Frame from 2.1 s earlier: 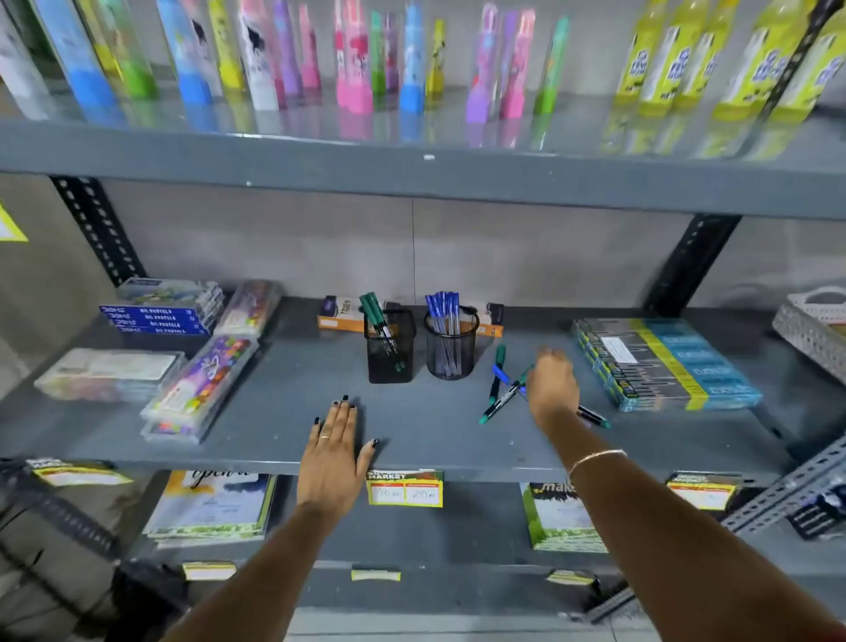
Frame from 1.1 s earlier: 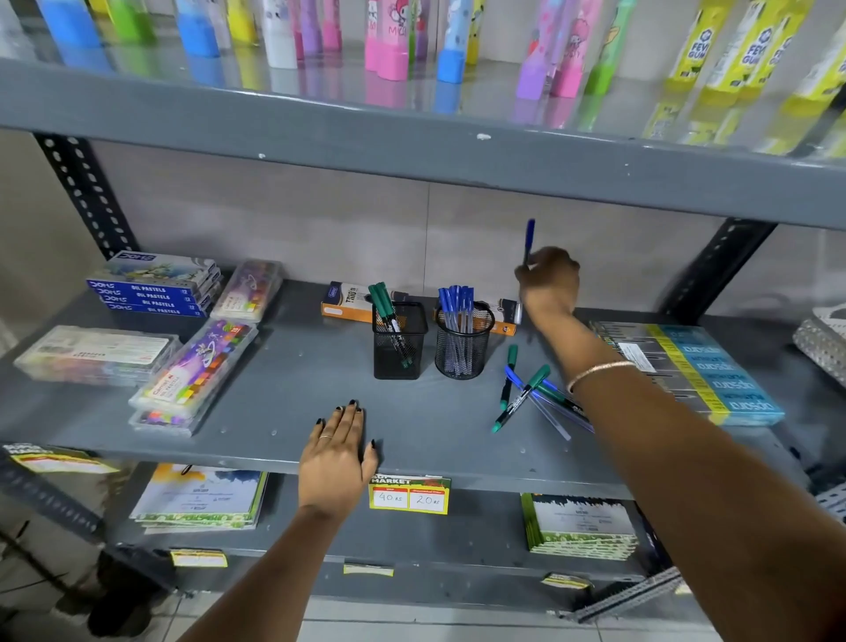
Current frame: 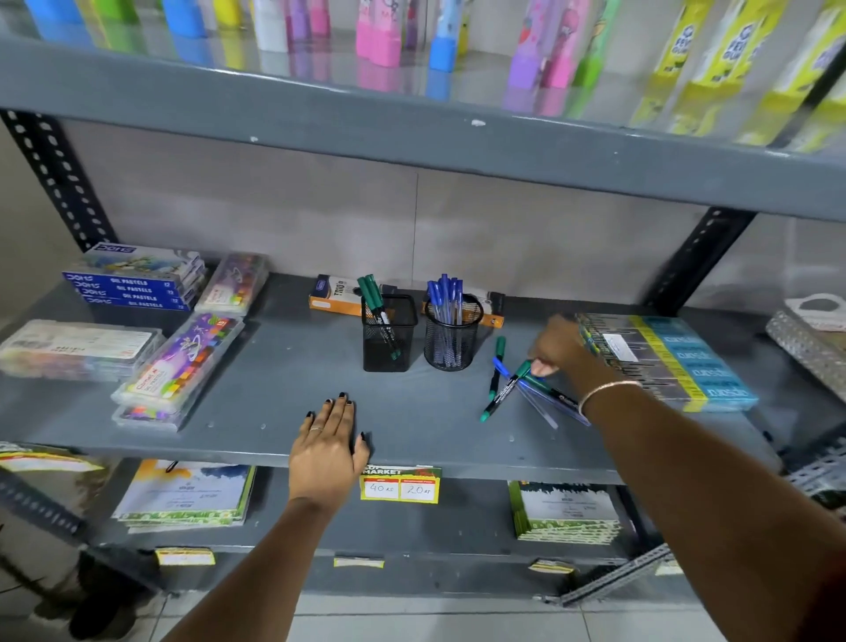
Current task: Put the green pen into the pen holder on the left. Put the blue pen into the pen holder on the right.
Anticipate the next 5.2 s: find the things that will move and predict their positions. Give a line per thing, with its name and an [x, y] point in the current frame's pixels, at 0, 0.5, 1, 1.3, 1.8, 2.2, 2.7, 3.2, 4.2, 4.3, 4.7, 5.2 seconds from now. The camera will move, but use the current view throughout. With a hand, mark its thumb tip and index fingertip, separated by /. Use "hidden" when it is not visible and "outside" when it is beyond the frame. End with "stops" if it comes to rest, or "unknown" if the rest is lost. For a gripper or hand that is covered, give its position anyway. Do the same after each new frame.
green pen: [506, 389] [501, 390] [404, 253] [387, 325] hidden hidden hidden hidden hidden hidden hidden hidden
blue pen: [525, 393] [525, 393] [525, 393] [525, 393] [525, 393] [517, 388] [476, 249] hidden hidden hidden hidden hidden
green pen: [497, 367] [497, 367] [497, 367] [497, 367] [497, 367] [497, 367] [497, 367] [497, 367] [476, 261] [429, 231] [376, 323] hidden
left hand: [357, 435]/[343, 420] [356, 436]/[341, 421] [328, 433]/[311, 419] stops
right hand: [533, 353]/[534, 352] [507, 376]/[511, 373] [407, 259]/[415, 252] [391, 311]/[392, 299] [503, 306]/[503, 303] [512, 366]/[515, 354] [482, 228]/[492, 229] [471, 286]/[484, 285] [475, 263]/[479, 260] [439, 240]/[441, 233] [392, 312]/[391, 298] [495, 307]/[496, 302]

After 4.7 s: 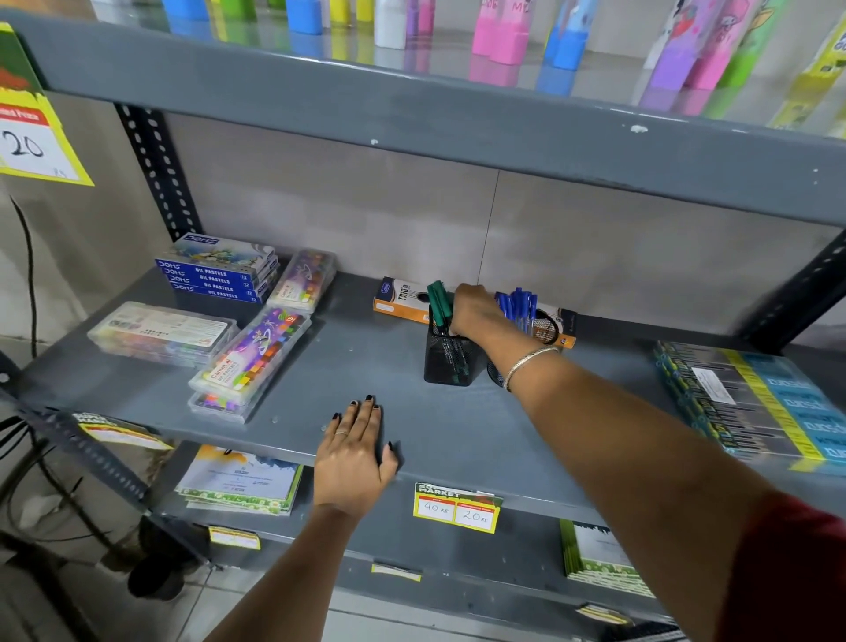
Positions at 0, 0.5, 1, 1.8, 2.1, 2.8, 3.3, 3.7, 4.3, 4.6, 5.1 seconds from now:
blue pen: [648, 444] [648, 444] [617, 431] [548, 335] hidden hidden hidden hidden hidden hidden hidden
green pen: [639, 433] [639, 433] [639, 433] [639, 433] [639, 433] [639, 433] [628, 435] [528, 281] [460, 332] hidden hidden
blue pen: [635, 419] [635, 419] [635, 419] [635, 419] [635, 419] [635, 419] [635, 419] [635, 419] [635, 419] [635, 419] [603, 349]
right hand: [460, 322]/[460, 307] [574, 328]/[576, 323] [599, 422]/[602, 400] [523, 325]/[536, 318] [582, 309]/[588, 304] [614, 409]/[622, 385] [592, 396]/[601, 390] [518, 228]/[531, 243] [465, 296]/[470, 297] [578, 279]/[567, 290] [612, 393]/[612, 381]

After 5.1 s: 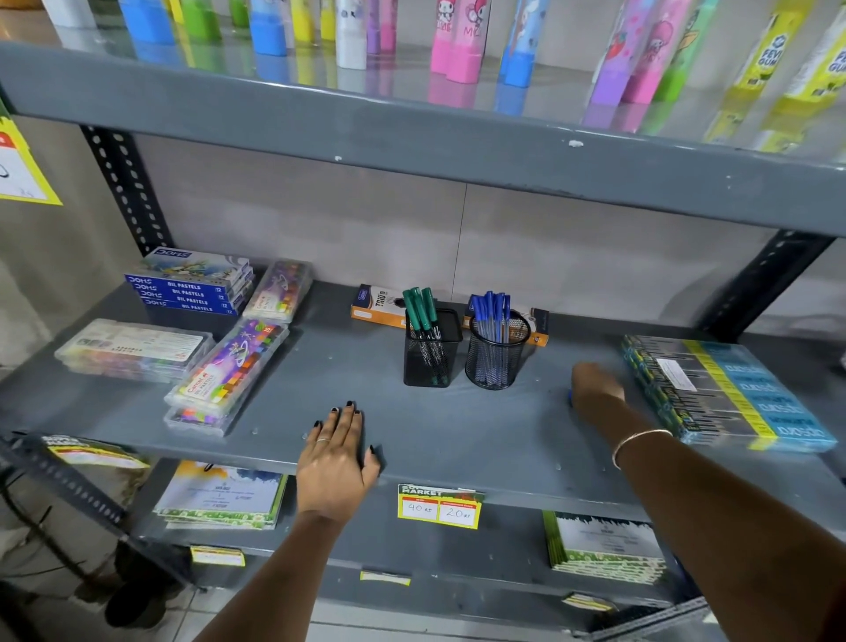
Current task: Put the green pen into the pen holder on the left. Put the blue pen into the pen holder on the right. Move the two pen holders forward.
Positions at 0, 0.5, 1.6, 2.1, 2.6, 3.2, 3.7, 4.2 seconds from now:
blue pen: [563, 342] [525, 270] hidden hidden hidden hidden hidden hidden
square black mesh pen holder: [431, 351] [431, 351] [431, 351] [431, 351] [432, 345] [431, 346] [434, 383] [431, 413]
round black mesh pen holder: [497, 352] [497, 352] [497, 352] [496, 348] [497, 348] [497, 348] [508, 388] [516, 417]
left hand: [365, 453]/[349, 435] [364, 452]/[348, 433] [369, 448]/[353, 428] [439, 396]/[370, 361] [454, 369]/[391, 338] [451, 371]/[410, 354] [457, 414]/[412, 401] [455, 445]/[410, 431]
right hand: [583, 386]/[583, 375] [526, 229]/[531, 235] [520, 300]/[528, 312] [475, 366]/[535, 339] [469, 364]/[526, 345] [473, 365]/[523, 349] [480, 407]/[526, 391] [483, 436]/[534, 419]

